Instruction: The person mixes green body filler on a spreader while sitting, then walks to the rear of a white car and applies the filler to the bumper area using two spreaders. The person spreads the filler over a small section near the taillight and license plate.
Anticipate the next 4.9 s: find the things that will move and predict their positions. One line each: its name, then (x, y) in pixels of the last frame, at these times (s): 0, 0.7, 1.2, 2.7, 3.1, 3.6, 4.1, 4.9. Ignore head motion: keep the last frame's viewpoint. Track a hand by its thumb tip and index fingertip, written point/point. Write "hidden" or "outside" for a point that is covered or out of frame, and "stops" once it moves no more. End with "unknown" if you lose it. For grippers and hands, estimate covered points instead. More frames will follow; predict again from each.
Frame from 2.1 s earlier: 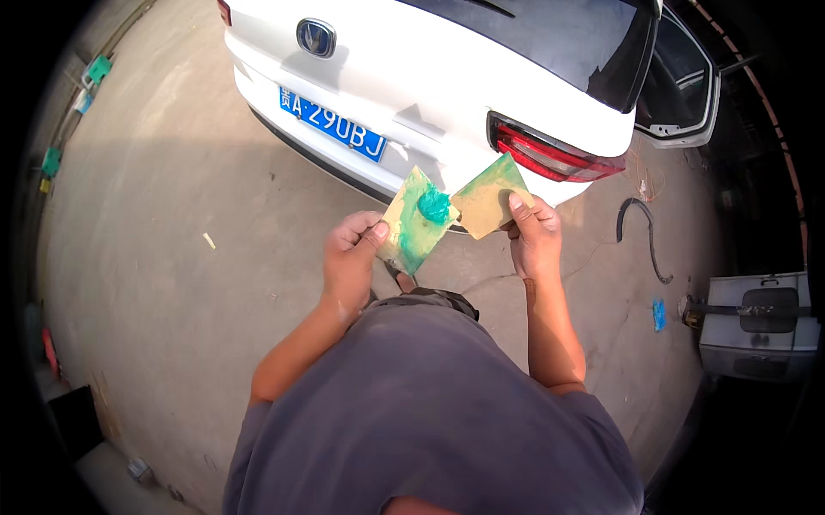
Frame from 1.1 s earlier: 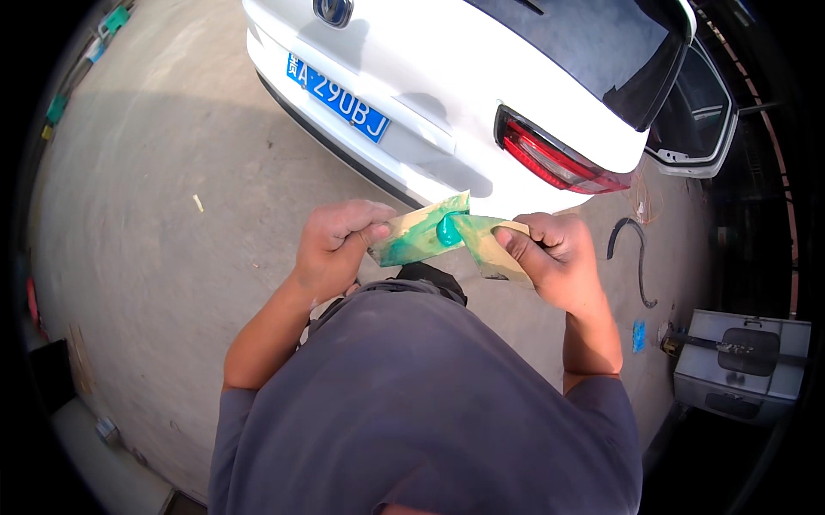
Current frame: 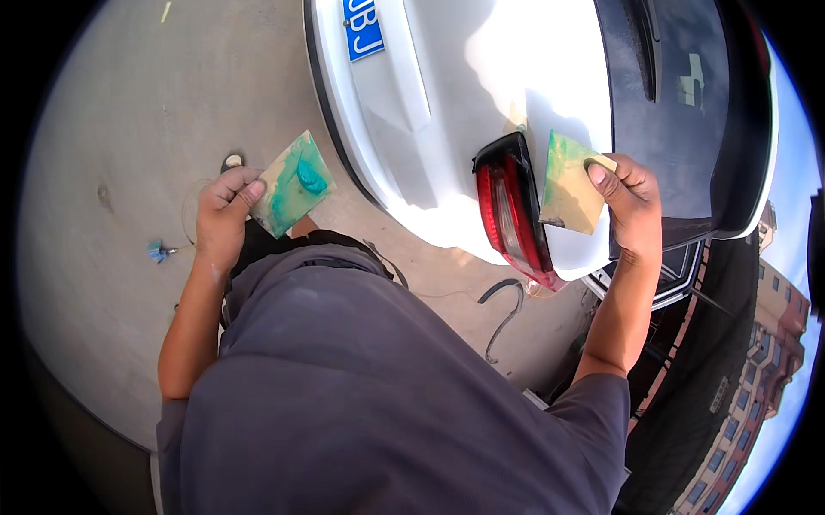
green-stained metal spreader: (291, 184) (283, 186) (280, 185) (280, 185) (281, 186) (322, 177) (413, 208) (356, 168)
tan metal spreader with dark back: (574, 184) (560, 164) (561, 164) (565, 173) (564, 181) (581, 188) (483, 250) (571, 203)
left hand: (258, 185)/(267, 178) (253, 189)/(261, 184) (251, 188)/(260, 183) (251, 188)/(260, 184) (253, 186)/(262, 185) (291, 175)/(298, 171) (382, 191)/(387, 188) (324, 155)/(332, 153)
right hand: (595, 169)/(584, 166) (569, 143)/(563, 152) (571, 141)/(570, 156) (574, 151)/(578, 171) (576, 160)/(577, 179) (593, 169)/(592, 190) (501, 232)/(490, 232) (588, 184)/(579, 197)

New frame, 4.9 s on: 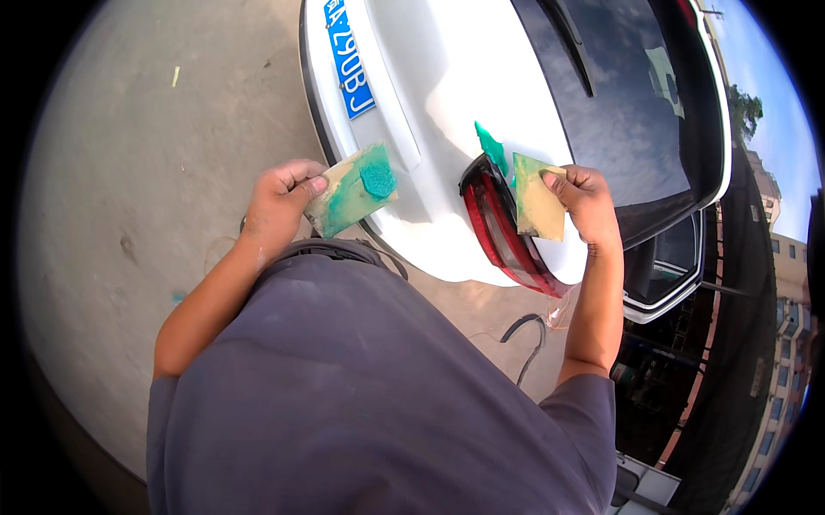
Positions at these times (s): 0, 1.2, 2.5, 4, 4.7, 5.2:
green-stained metal spreader: (351, 192) (335, 200) (329, 205) (405, 217) (419, 210) (381, 192)
tan metal spreader with dark back: (539, 197) (531, 180) (532, 164) (511, 196) (514, 222) (559, 176)
left hand: (324, 183)/(331, 181) (307, 196)/(313, 194) (302, 204)/(308, 203) (374, 195)/(389, 197) (385, 191)/(392, 189) (346, 181)/(355, 181)
right hand: (549, 175)/(546, 190) (532, 158)/(539, 173) (530, 141)/(535, 153) (552, 158)/(519, 132) (528, 241)/(513, 226) (568, 201)/(569, 190)

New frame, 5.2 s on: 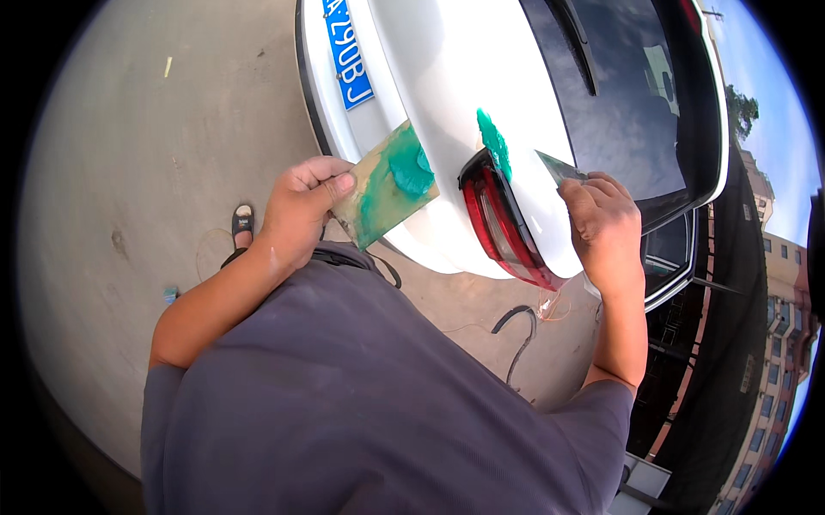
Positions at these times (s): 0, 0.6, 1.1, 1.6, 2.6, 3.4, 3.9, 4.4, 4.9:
green-stained metal spreader: (384, 185) (365, 196) (381, 202) (425, 218) (398, 209) (322, 163) (380, 133) (434, 84) (431, 78)
tan metal spreader with dark back: (562, 173) (518, 89) (543, 131) (508, 236) (564, 176) (373, 212) (363, 199) (427, 173) (399, 76)
left hand: (349, 174)/(357, 174) (330, 192)/(341, 191) (347, 195)/(356, 194) (391, 202)/(397, 200) (369, 198)/(374, 199) (294, 151)/(304, 150) (368, 108)/(373, 118) (428, 53)/(423, 59) (414, 46)/(418, 53)
right hand: (570, 198)/(572, 187) (531, 128)/(521, 121) (556, 175)/(547, 167) (522, 260)/(522, 255) (556, 216)/(554, 211) (385, 225)/(386, 227) (390, 205)/(383, 198) (435, 193)/(437, 183) (359, 58)/(381, 57)

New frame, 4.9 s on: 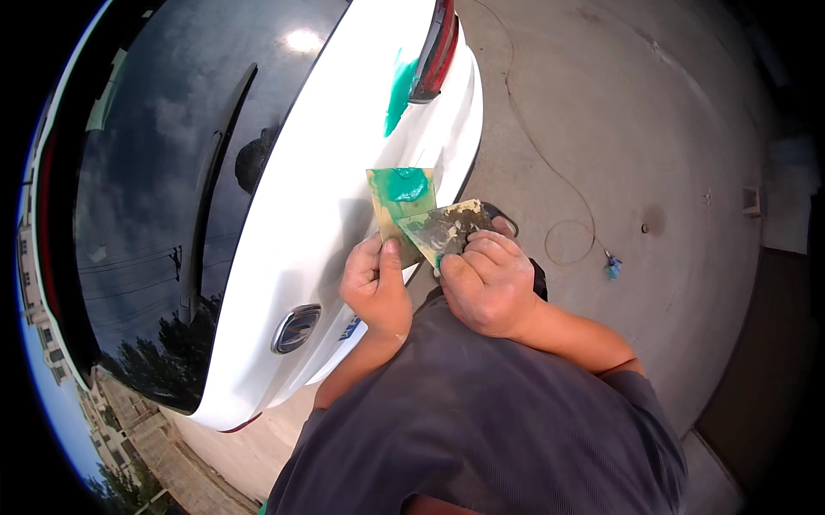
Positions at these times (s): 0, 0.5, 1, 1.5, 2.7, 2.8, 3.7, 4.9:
green-stained metal spreader: (401, 203) (385, 209) (416, 237) (509, 310) (431, 219) (425, 222) (267, 200) (289, 216)
tan metal spreader with dark back: (446, 230) (439, 235) (515, 223) (543, 292) (494, 201) (490, 185) (400, 149) (405, 149)
left hand: (390, 243)/(389, 233) (391, 275)/(381, 265) (394, 266)/(385, 257) (500, 271)/(518, 265) (429, 262)/(419, 263) (418, 267)/(406, 269) (263, 229)/(267, 210) (286, 230)/(281, 211)
right hand: (457, 271)/(453, 259) (444, 289)/(438, 281) (518, 288)/(535, 288) (573, 238)/(552, 231) (496, 245)/(506, 241) (495, 223)/(508, 221) (424, 126)/(402, 130) (414, 144)/(423, 141)

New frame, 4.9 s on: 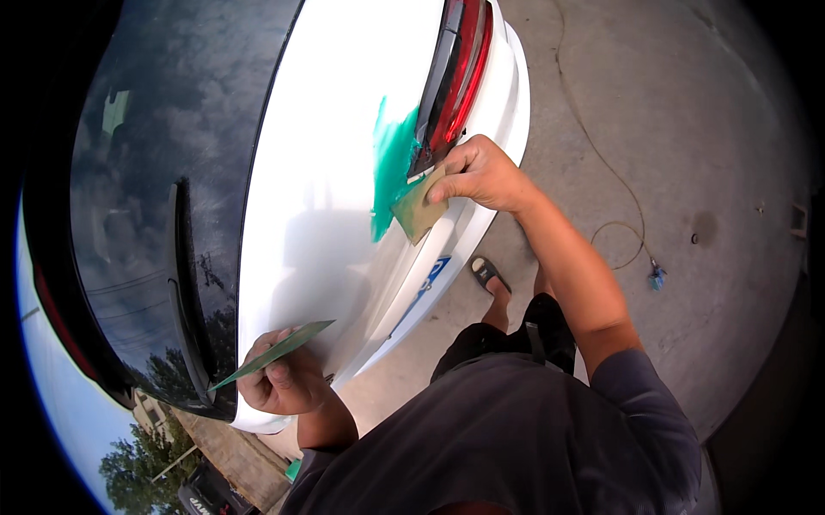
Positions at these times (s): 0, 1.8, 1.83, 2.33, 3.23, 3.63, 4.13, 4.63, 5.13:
green-stained metal spreader: (273, 354) (508, 256) (508, 262) (511, 369) (257, 217) (238, 212) stops
tan metal spreader with dark back: (420, 206) (489, 285) (492, 300) (509, 343) (433, 233) (425, 236) (419, 212) (389, 233) (415, 225)
left hand: (273, 373)/(264, 350) (478, 259)/(489, 250) (478, 263)/(489, 254) (476, 354)/(494, 342) (219, 245)/(230, 217) (208, 240)/(221, 208) (209, 243)/(223, 214) stops
right hand: (430, 200)/(444, 192) (524, 315)/(542, 298) (519, 329)/(547, 308) (516, 378)/(491, 311) (445, 224)/(431, 223) (437, 218)/(428, 222) (405, 215)/(411, 243) (356, 245)/(386, 278) (406, 236)/(417, 275)

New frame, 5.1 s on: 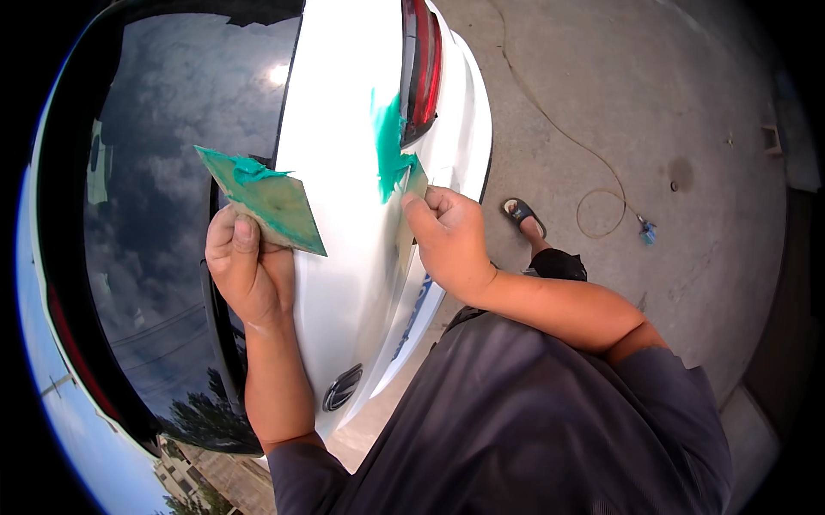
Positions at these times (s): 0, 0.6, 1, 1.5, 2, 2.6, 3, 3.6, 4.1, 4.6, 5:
green-stained metal spreader: (264, 198) (273, 201) (275, 202) (278, 203) (277, 202) (357, 233) (424, 308) (369, 338) (400, 338) (409, 334) (416, 327)
tan metal spreader with dark back: (412, 189) (398, 170) (401, 174) (404, 190) (394, 200) (465, 205) (480, 350) (451, 179) (421, 165) (410, 178) (399, 204)
right hand: (406, 200)/(423, 233) (379, 182)/(395, 214) (382, 195)/(403, 221) (396, 178)/(408, 212) (376, 218)/(401, 238) (486, 226)/(477, 214) (483, 363)/(480, 356) (465, 197)/(461, 189) (436, 185)/(435, 178) (427, 202)/(427, 199) (422, 230)/(420, 225)

